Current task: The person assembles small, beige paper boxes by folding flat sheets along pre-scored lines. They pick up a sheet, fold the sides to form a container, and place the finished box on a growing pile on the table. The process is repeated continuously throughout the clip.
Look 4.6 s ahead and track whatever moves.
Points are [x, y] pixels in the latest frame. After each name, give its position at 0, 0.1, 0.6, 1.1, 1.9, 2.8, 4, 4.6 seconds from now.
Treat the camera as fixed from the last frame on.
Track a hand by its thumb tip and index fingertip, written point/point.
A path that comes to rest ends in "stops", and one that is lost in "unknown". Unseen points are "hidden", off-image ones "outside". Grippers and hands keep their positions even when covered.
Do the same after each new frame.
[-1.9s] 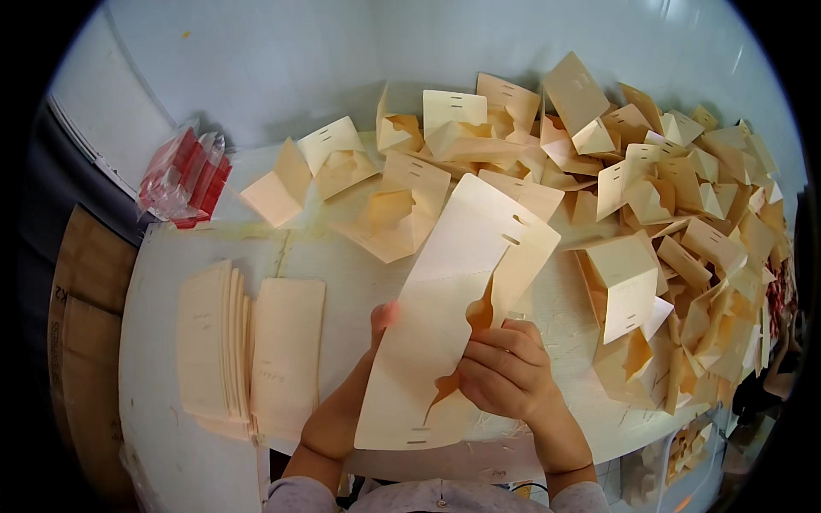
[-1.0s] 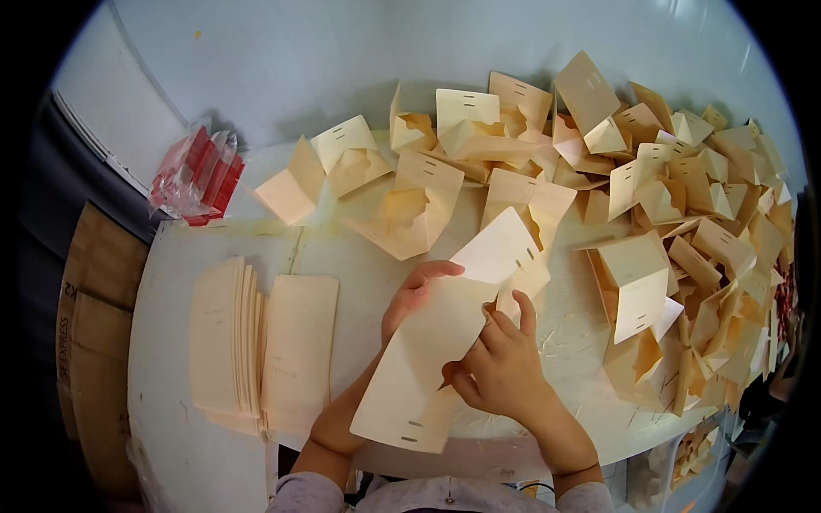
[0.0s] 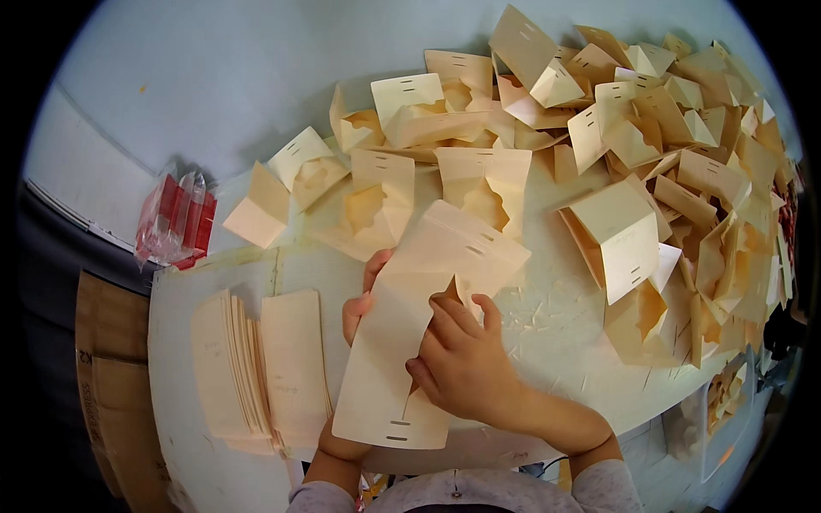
beige die-cut paper box sheet: [426, 327] [426, 327] [424, 341] [411, 335] [420, 341] [405, 339] [462, 294] [416, 310]
left hand: [369, 293]/[389, 253] [366, 296]/[390, 252] [355, 308]/[381, 248] [339, 282]/[404, 248] [399, 276]/[427, 252] [381, 273]/[411, 253] [373, 248]/[420, 235] [358, 239]/[399, 225]
right hand: [414, 365]/[427, 338] [412, 367]/[426, 343] [416, 375]/[429, 353] [420, 359]/[428, 335] [433, 357]/[428, 360] [403, 356]/[398, 353] [415, 367]/[410, 351] [482, 411]/[467, 416]

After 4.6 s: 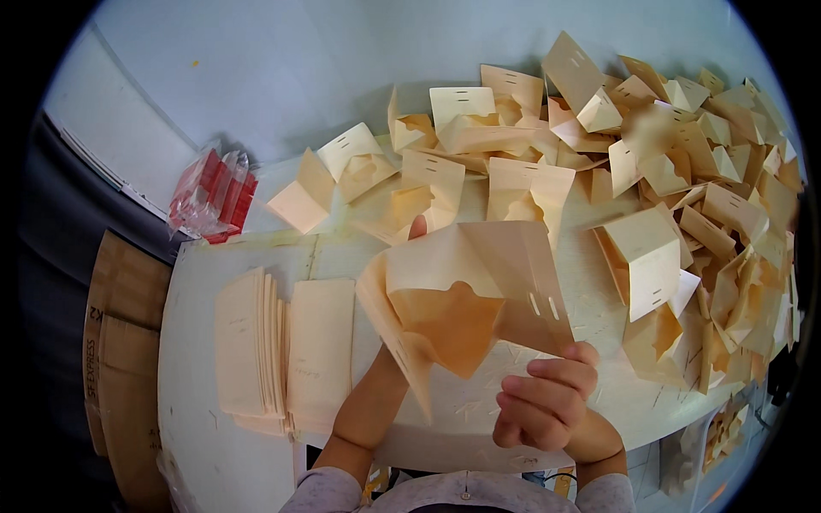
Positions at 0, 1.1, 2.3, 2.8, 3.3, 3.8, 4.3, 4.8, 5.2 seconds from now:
beige die-cut paper box sheet: [462, 301] [463, 325] [487, 277] [475, 293] [522, 393] [522, 455] [531, 432] [514, 431] [529, 425]
left hand: [408, 232]/[451, 223] [400, 355]/[415, 276] [428, 271]/[429, 233] [411, 272]/[422, 259] [452, 385]/[478, 345] [478, 427]/[492, 412] [494, 427]/[490, 389] [488, 426]/[486, 387] [494, 429]/[506, 392]
right hand: [514, 402]/[502, 404] [517, 306]/[531, 304] [538, 273]/[540, 239] [535, 271]/[527, 258] [593, 394]/[566, 375] [574, 458]/[562, 441] [548, 464]/[563, 433] [555, 454]/[551, 432] [569, 435]/[564, 408]

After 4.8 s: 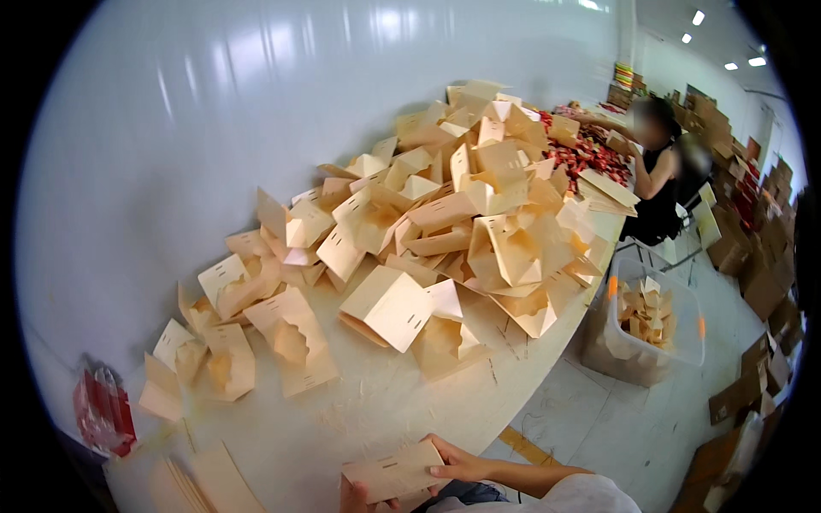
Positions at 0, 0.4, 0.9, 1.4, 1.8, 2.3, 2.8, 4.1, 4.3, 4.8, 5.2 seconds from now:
beige die-cut paper box sheet: [393, 473] [381, 460] [452, 55] [474, 108] [474, 108] hidden hidden hidden hidden hidden hidden
beige die-cut paper box sheet: [167, 489] [167, 489] [167, 489] [167, 489] [167, 489] outside outside [252, 440] [240, 444] [249, 435] [261, 427]
left hand: [373, 481]/[359, 459] [353, 476]/[355, 450] [321, 485]/[319, 458] outside outside outside outside [267, 444]/[267, 425] [260, 447]/[269, 427] [279, 446]/[279, 427] [300, 445]/[299, 432]
right hand: [427, 467]/[417, 456] [409, 448]/[400, 435] [452, 109]/[470, 102] [456, 424]/[444, 417] [479, 412]/[475, 406] [498, 376]/[498, 369] [477, 386]/[476, 379] [310, 436]/[299, 413] [320, 420]/[317, 405] [330, 429]/[323, 414] [334, 423]/[331, 401]

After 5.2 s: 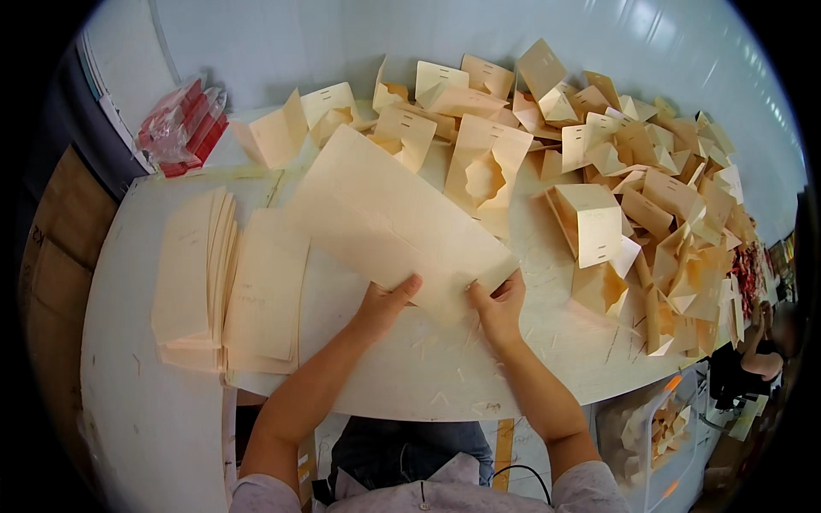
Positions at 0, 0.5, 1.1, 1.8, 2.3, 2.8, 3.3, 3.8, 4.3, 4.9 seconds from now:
beige die-cut paper box sheet: [400, 226] [375, 217] [396, 227] [433, 265] [499, 222] [441, 223] [410, 233] [412, 238] [409, 234] [396, 226]
left hand: [416, 275]/[419, 262] [387, 248]/[395, 236] [414, 273]/[418, 265] [383, 279]/[396, 260] [418, 297]/[436, 265] [377, 258]/[386, 248] [396, 265]/[403, 246] [402, 265]/[406, 248] [401, 263]/[405, 244] [389, 255]/[392, 238]
right hand: [472, 279]/[484, 257] [464, 288]/[475, 256] [476, 280]/[502, 249] [495, 258]/[476, 244] [486, 264]/[473, 264] [521, 258]/[528, 242] [493, 270]/[514, 243] [497, 268]/[520, 238] [488, 270]/[496, 252] [519, 256]/[523, 255]

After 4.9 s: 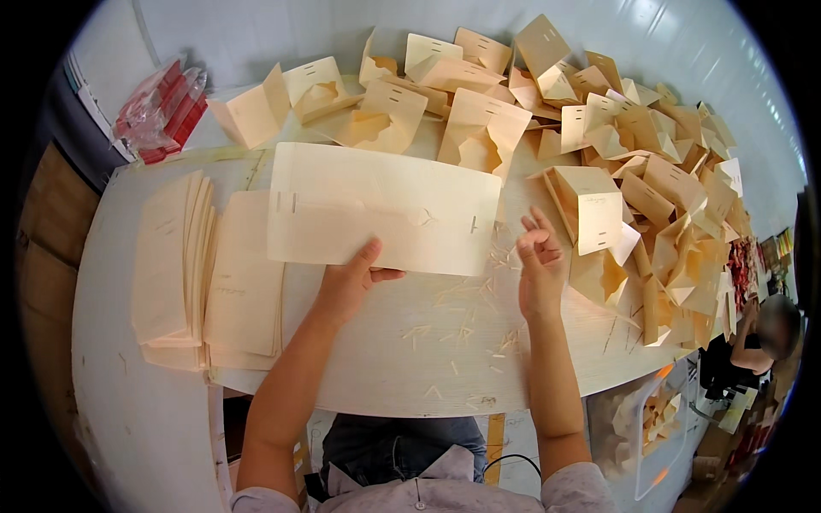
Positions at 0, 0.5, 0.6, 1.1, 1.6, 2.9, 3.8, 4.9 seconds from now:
beige die-cut paper box sheet: [384, 209] [401, 219] [402, 221] [395, 218] [397, 215] [403, 236] [423, 264] [403, 274]
left hand: [376, 239]/[380, 220] [391, 250]/[397, 231] [390, 248]/[396, 230] [383, 245]/[390, 227] [385, 243]/[394, 228] [400, 275]/[403, 249] [414, 298]/[419, 279] [375, 285]/[371, 258]
right hand: [518, 241]/[522, 240] [487, 255]/[491, 249] [492, 250]/[494, 248] [497, 257]/[516, 221] [500, 255]/[523, 219] [507, 259]/[525, 230] [458, 291]/[480, 237] [442, 284]/[461, 229]

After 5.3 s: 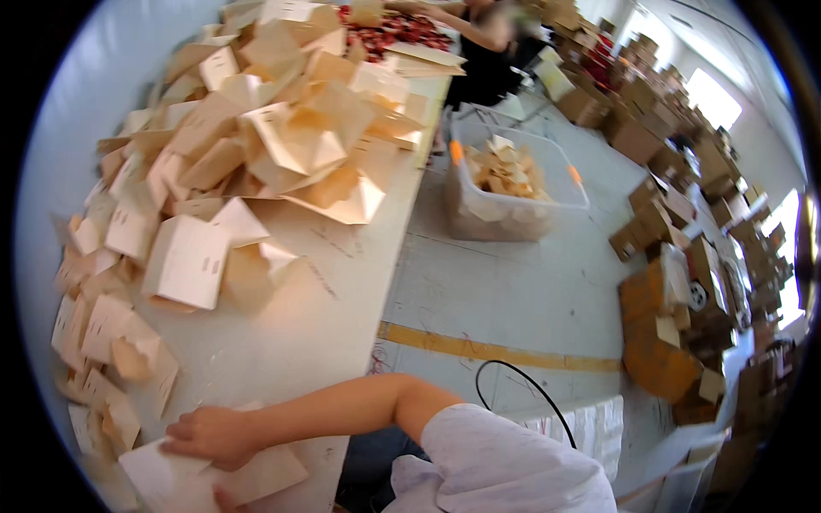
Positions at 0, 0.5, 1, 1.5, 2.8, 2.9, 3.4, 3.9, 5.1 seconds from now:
beige die-cut paper box sheet: [212, 475] [223, 469] [226, 481] [214, 476] [192, 453] [194, 451] [193, 450] [211, 491] [207, 509]
left hand: [232, 485]/[211, 474] [211, 478]/[188, 471] [231, 491]/[205, 483] [218, 484]/[206, 473] [220, 479]/[200, 468] [223, 480]/[201, 467] [223, 479]/[205, 465] outside/[185, 462] outside/[183, 468]
right hand: [213, 465]/[173, 447] [199, 480]/[169, 457] [230, 478]/[191, 450] [223, 460]/[176, 440] [243, 485]/[186, 444] [240, 482]/[184, 439] [239, 480]/[181, 444] outside/[196, 475] [255, 503]/[247, 505]

